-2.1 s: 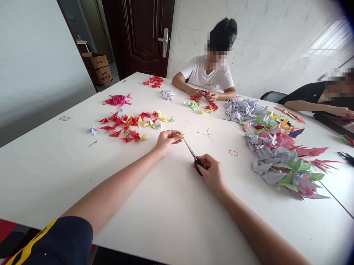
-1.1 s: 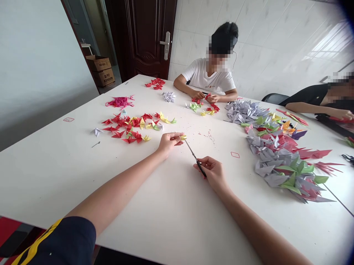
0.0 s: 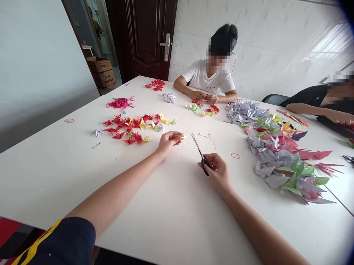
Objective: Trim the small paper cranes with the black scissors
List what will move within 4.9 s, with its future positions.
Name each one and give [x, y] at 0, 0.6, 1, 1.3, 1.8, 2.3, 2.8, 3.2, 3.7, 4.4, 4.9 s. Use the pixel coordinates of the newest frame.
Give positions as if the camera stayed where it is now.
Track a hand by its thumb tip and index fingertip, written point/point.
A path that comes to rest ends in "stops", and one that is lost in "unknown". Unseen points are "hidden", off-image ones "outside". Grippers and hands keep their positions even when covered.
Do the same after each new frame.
right hand: [199, 163]/[203, 158] [197, 165]/[198, 162] stops

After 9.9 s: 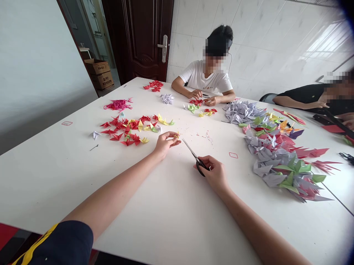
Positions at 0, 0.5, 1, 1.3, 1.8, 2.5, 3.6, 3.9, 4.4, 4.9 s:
black scissors: [197, 160] [197, 160] [197, 161] [197, 160] [197, 150] [181, 136] [167, 138] [203, 157] [204, 167] [201, 168]
small yellow paper crane: [177, 137] [179, 136] [180, 138] [182, 136] [184, 130] [166, 122] hidden hidden hidden hidden
left hand: [180, 138]/[178, 136] [180, 136]/[177, 136] [181, 137]/[179, 137] [178, 135]/[177, 134] [171, 133]/[172, 134] [178, 143]/[178, 144] [178, 145]/[177, 147] [177, 143]/[178, 143] [138, 120]/[136, 115] [126, 121]/[121, 114]
right hand: [198, 166]/[198, 161] [197, 167]/[197, 161] [197, 167]/[196, 162] [198, 165]/[197, 160] [196, 151]/[198, 150] [179, 142]/[182, 138] [164, 144]/[169, 144] [203, 160]/[206, 164] [204, 172]/[207, 172] [201, 173]/[203, 171]

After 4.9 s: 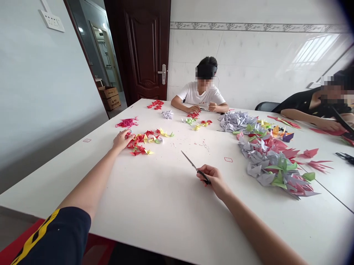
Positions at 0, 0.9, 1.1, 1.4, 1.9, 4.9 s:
black scissors: [198, 171] [205, 165] [203, 167] stops
small yellow paper crane: [149, 152] [168, 163] [167, 163] [170, 163] [169, 164] [172, 164]
pile of small, mostly red paper cranes: [143, 141] [164, 144] stops
left hand: [135, 136]/[130, 131] [158, 163]/[161, 147] [160, 162]/[161, 146] [169, 155]/[167, 140] [170, 168]/[170, 155] unknown
right hand: [198, 174]/[200, 173] [203, 168]/[205, 168] [201, 169]/[203, 169] [201, 170]/[203, 170] stops

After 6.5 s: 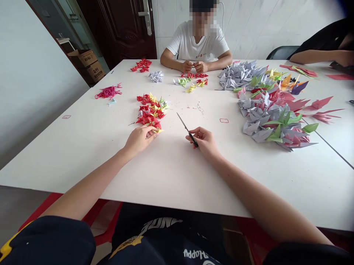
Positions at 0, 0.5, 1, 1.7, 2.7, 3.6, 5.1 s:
black scissors: [190, 133] [189, 132] [192, 130] [189, 131] [190, 133] [190, 132] [189, 125]
small yellow paper crane: [159, 131] [168, 128] [177, 123] [172, 120] [170, 117] [168, 114] [170, 110]
left hand: [159, 134]/[157, 132] [169, 132]/[168, 128] [176, 122]/[176, 117] [171, 119]/[173, 116] [171, 117]/[170, 118] [169, 114]/[168, 115] [172, 111]/[169, 111]
right hand: [186, 136]/[190, 135] [186, 136]/[190, 135] [189, 132]/[191, 131] [191, 137]/[188, 129] [193, 138]/[189, 132] [191, 136]/[189, 131] [189, 129]/[188, 125]

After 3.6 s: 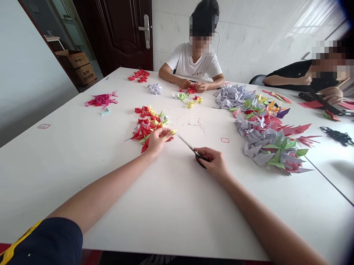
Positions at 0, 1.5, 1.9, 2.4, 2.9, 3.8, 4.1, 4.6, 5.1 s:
black scissors: [196, 152] [194, 145] [198, 142] [194, 146] [193, 147] [193, 146] [193, 145] [196, 144] [194, 145]
right hand: [197, 158]/[194, 151] [195, 150]/[193, 144] [198, 148]/[196, 142] [196, 151]/[192, 145] [196, 152]/[191, 146] [196, 152]/[192, 146] [197, 151]/[192, 145] [199, 148]/[196, 142] [196, 151]/[193, 145]

